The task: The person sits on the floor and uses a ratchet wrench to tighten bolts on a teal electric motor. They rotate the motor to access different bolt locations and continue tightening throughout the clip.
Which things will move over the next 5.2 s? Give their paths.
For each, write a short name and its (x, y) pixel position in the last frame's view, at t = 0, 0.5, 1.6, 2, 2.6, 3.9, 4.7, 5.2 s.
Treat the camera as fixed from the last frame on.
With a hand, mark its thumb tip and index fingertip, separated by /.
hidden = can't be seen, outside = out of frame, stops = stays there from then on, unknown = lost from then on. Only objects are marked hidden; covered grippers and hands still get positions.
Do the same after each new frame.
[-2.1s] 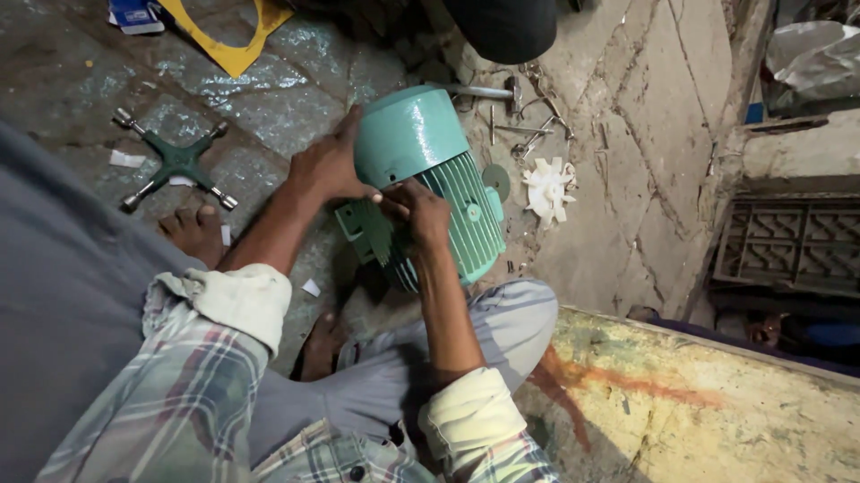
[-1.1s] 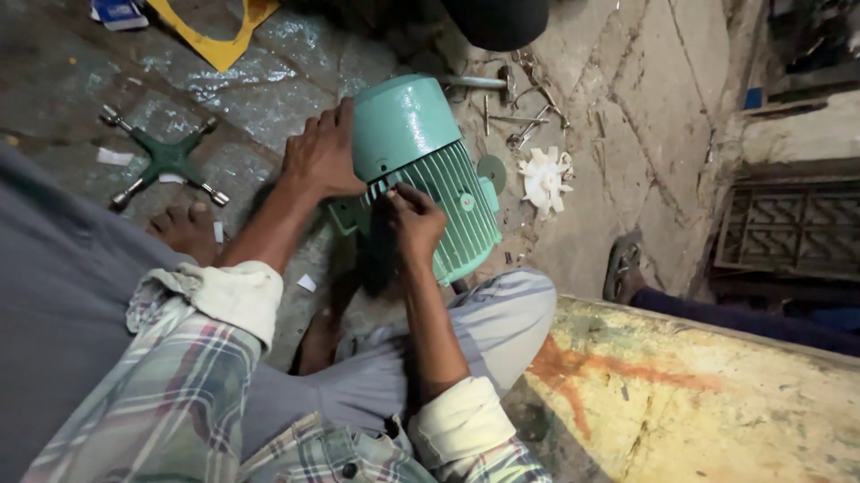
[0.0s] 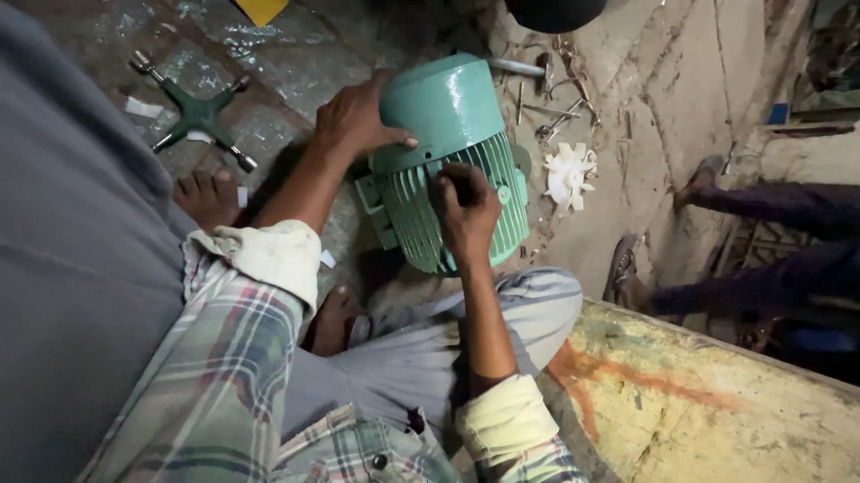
left hand: (412, 144)/(393, 67) (409, 148)/(397, 66) (353, 129)/(340, 67) (378, 134)/(359, 61) (407, 139)/(380, 64) (397, 175)/(379, 62) (411, 167)/(427, 99) (407, 135)/(408, 97)
right hand: (446, 180)/(448, 168) (452, 184)/(455, 170) (404, 185)/(413, 173) (406, 161)/(420, 154) (421, 165)/(431, 157) (425, 162)/(436, 156) (421, 162)/(436, 157) (420, 158)/(435, 150)

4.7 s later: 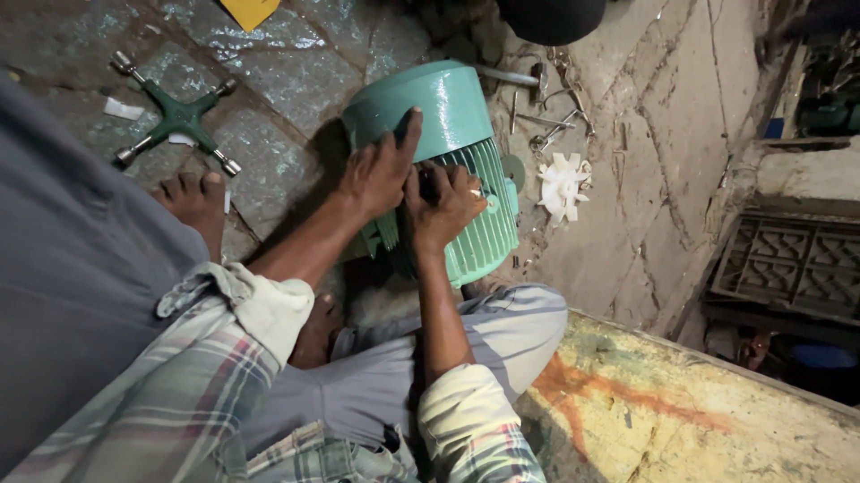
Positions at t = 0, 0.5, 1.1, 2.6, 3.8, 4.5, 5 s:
left hand: (401, 173)/(417, 105) (396, 142)/(398, 103) (400, 150)/(394, 128) (397, 150)/(390, 140) (371, 165)/(384, 159) (373, 154)/(375, 146) (373, 155)/(378, 148)
right hand: (410, 169)/(426, 164) (409, 164)/(425, 157) (407, 161)/(417, 155) (403, 165)/(411, 162) (356, 108)/(371, 65) (353, 97)/(358, 68) (354, 98)/(358, 68)

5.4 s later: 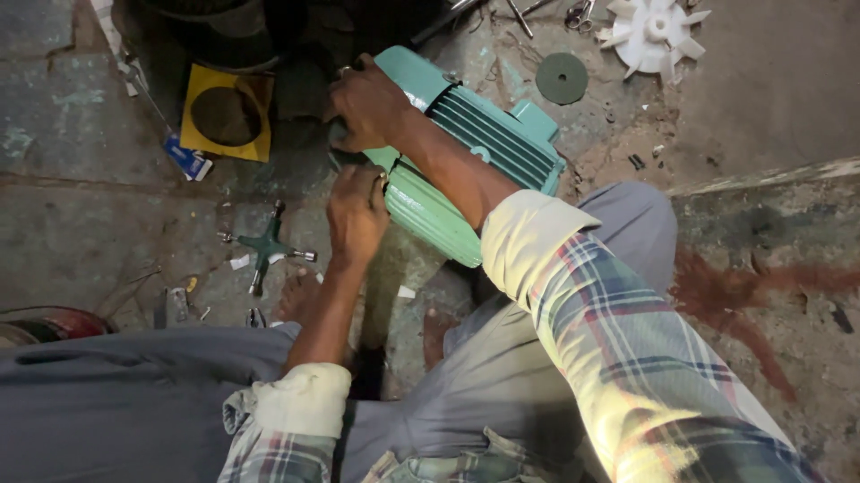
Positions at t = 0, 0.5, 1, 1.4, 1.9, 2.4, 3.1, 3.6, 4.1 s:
teal electric motor: (445, 153) (447, 152) (447, 152) (448, 154) (445, 155) (447, 157) (454, 170) (457, 180) (447, 168)
green four-way socket wrench: (266, 247) (266, 247) (266, 247) (284, 219) (324, 216) (335, 217) (346, 202) (347, 195) (351, 187)
left hand: (378, 180)/(380, 171) (384, 180)/(385, 174) (287, 274)/(259, 236) (293, 224)/(280, 211) (314, 231)/(306, 222) (330, 236)/(330, 206) (355, 216)/(346, 205) (328, 231)/(334, 201) (333, 225)/(343, 201)
right hand: (335, 151)/(323, 123) (336, 150)/(331, 120) (343, 152)/(335, 120) (339, 152)/(350, 117) (337, 151)/(328, 124) (336, 154)/(327, 127) (408, 194)/(381, 186) (388, 195)/(380, 178) (377, 189)/(373, 167)

